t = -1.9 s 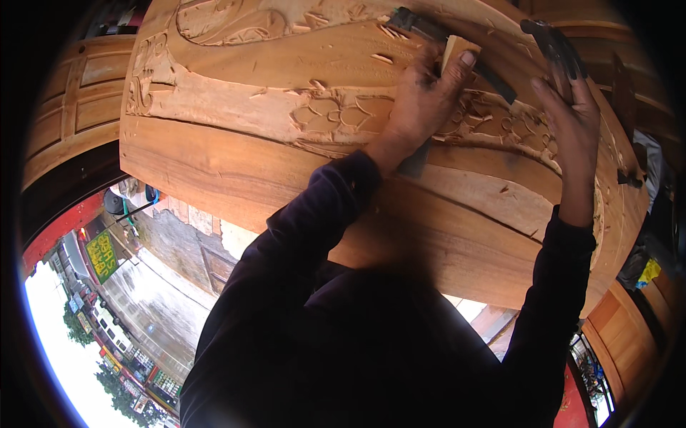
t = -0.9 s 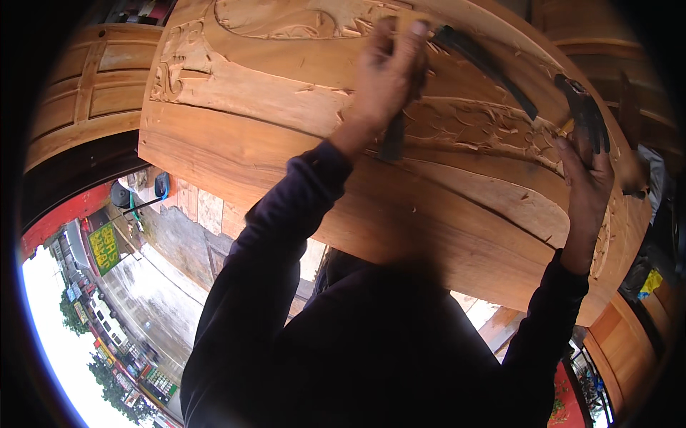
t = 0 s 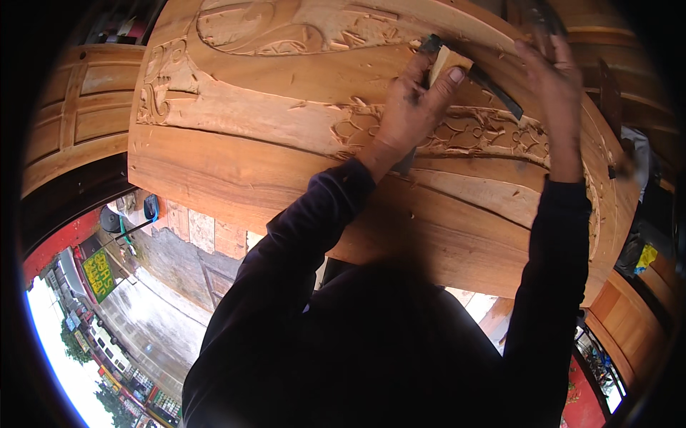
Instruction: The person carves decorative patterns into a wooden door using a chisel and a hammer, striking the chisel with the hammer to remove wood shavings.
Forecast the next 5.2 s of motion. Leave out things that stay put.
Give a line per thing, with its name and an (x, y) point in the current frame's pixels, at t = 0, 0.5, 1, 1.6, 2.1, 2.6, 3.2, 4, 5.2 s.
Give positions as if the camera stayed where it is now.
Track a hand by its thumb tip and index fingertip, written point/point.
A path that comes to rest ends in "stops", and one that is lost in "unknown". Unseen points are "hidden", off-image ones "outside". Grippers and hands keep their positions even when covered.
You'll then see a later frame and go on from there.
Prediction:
wide chisel with wooden handle: (434, 98) (430, 100) (440, 103) (451, 109) (440, 108) (427, 94) (422, 94) (419, 102) (406, 89)
claw hammer with wooden handle: (544, 30) (492, 50) (543, 68) (507, 71) (484, 68) (530, 68) (587, 58) (466, 61) (512, 27)
left hand: (459, 73)/(454, 66) (454, 77)/(448, 71) (464, 71)/(458, 71) (477, 86)/(472, 82) (456, 76)/(456, 82) (452, 61)/(448, 65) (443, 68)/(443, 59) (441, 78)/(442, 73) (423, 63)/(429, 59)
right hand: (522, 45)/(528, 32) (483, 81)/(479, 57) (526, 92)/(534, 65) (508, 90)/(511, 68) (482, 99)/(481, 74) (512, 92)/(525, 60) (556, 67)/(569, 48) (468, 92)/(464, 64) (476, 64)/(479, 46)

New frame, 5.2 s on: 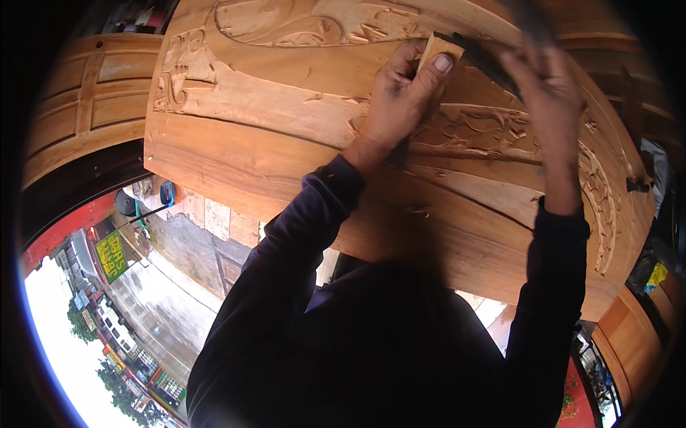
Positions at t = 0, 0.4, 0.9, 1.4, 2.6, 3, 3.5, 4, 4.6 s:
wide chisel with wooden handle: (424, 86) (408, 102) (440, 99) (356, 131) (416, 259) (414, 245) (407, 244) (405, 242) (410, 247)
claw hammer with wooden handle: (534, 27) (506, 62) (560, 60) (549, 182) (529, 254) stops
left hand: (442, 59)/(448, 56) (419, 51)/(429, 64) (462, 62)/(460, 69) (364, 93)/(378, 88) (421, 297)/(449, 285) (424, 256)/(433, 249) (423, 248)/(419, 247) (427, 242)/(418, 237) (434, 244)/(417, 239)
right hand: (497, 64)/(500, 45) (501, 93)/(502, 59) (530, 83)/(540, 53) (533, 195)/(546, 166) (435, 298)/(426, 266) (402, 280)/(411, 256) (391, 275)/(403, 247) (418, 280)/(418, 270) (420, 294)/(414, 293)

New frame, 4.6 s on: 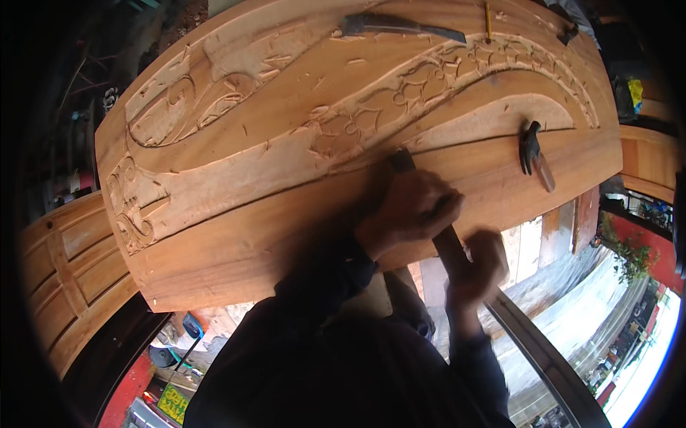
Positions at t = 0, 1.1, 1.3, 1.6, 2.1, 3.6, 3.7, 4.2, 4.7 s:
wide chisel with wooden handle: (436, 219) (442, 198) (432, 194) (441, 204) (446, 196) (437, 207) (451, 214) (439, 205) (436, 203)
left hand: (455, 201)/(438, 209) (471, 199)/(454, 203) (454, 201)/(444, 205) (462, 200)/(447, 207) (475, 195)/(460, 200) (464, 216)/(451, 212) (481, 219)/(461, 218) (460, 198)/(443, 205) (468, 208)/(456, 210)
right hand: (476, 252)/(471, 256) (456, 226)/(454, 208) (446, 237)/(448, 215) (432, 256)/(442, 232) (462, 231)/(460, 211) (454, 244)/(452, 228) (462, 243)/(454, 235) (450, 244)/(445, 228) (459, 238)/(451, 224)

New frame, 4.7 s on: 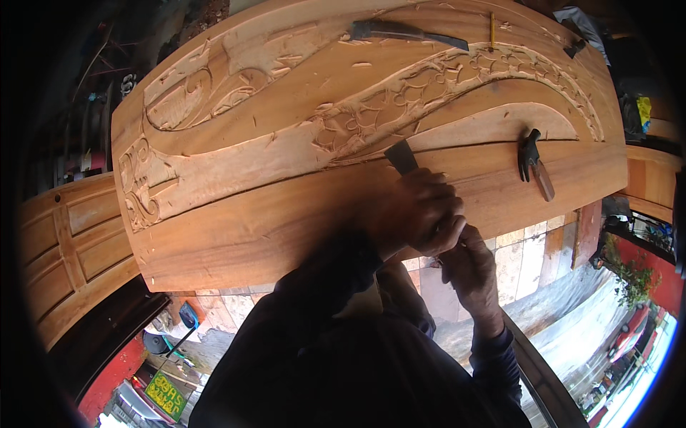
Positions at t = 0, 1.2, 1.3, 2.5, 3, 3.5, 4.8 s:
wide chisel with wooden handle: (431, 204) (444, 218) (449, 212) (455, 192) (456, 195) (473, 213) (407, 71)
left hand: (461, 210)/(450, 212) (475, 230)/(471, 218) (481, 228)/(475, 215) (473, 186)/(467, 194) (477, 188)/(468, 197) (501, 220)/(499, 204) (350, 40)/(364, 16)
right hand: (451, 241)/(445, 226) (444, 259)/(445, 238) (444, 253)/(444, 235) (453, 235)/(451, 220) (465, 229)/(456, 218) (539, 243)/(512, 217) (419, 22)/(397, 10)

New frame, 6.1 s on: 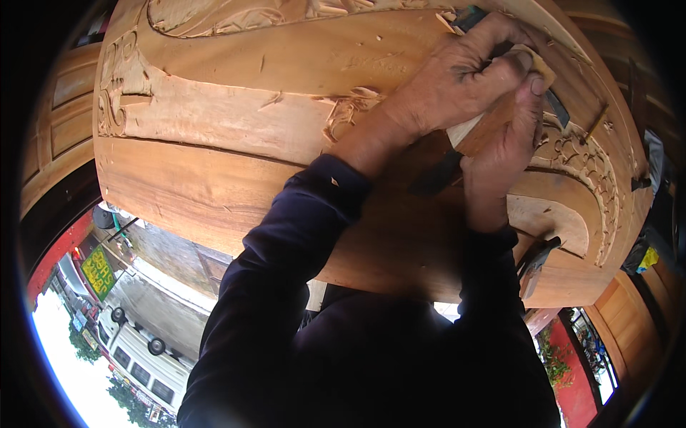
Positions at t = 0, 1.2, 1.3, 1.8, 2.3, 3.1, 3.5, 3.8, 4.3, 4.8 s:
wide chisel with wooden handle: (488, 120) (489, 125) (503, 127) (532, 141) (511, 135) (531, 145) (515, 137) (500, 132) (526, 138) (512, 133)
left hand: (528, 65)/(527, 53) (511, 63)/(524, 51) (532, 67)/(548, 51) (553, 114)/(574, 71) (527, 84)/(544, 61) (540, 45)/(558, 22) (557, 77)/(572, 72) (548, 75)/(546, 57) (559, 103)/(565, 91) (493, 52)/(522, 14)
right hand: (541, 86)/(516, 58) (541, 89)/(522, 60) (542, 105)/(520, 74) (582, 115)/(569, 86) (556, 108)/(535, 80) (594, 133)/(571, 104) (572, 102)/(545, 62) (555, 90)/(536, 71) (557, 105)/(528, 82) (583, 115)/(553, 83)

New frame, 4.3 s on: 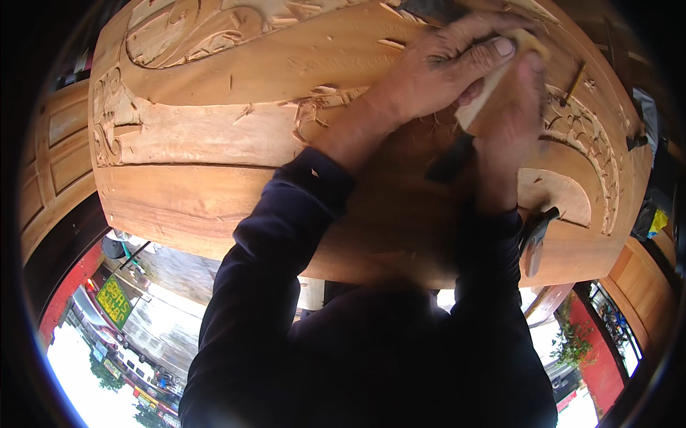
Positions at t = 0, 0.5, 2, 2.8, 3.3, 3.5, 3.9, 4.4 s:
wide chisel with wooden handle: (490, 102) (470, 98) (442, 94) (480, 90) (440, 90) (454, 93) (489, 99) (490, 99)
left hand: (512, 56)/(522, 44) (401, 16)/outside outside (436, 17)/outside (459, 31)/outside (451, 34)/outside (488, 76)/(502, 30) (444, 17)/outside
right hand: (516, 61)/(484, 46) (541, 62)/(502, 37) (504, 35)/(454, 8) (548, 53)/(501, 8) (491, 37)/(463, 17) (511, 44)/(465, 38) (543, 64)/(504, 46) (542, 56)/(512, 42)

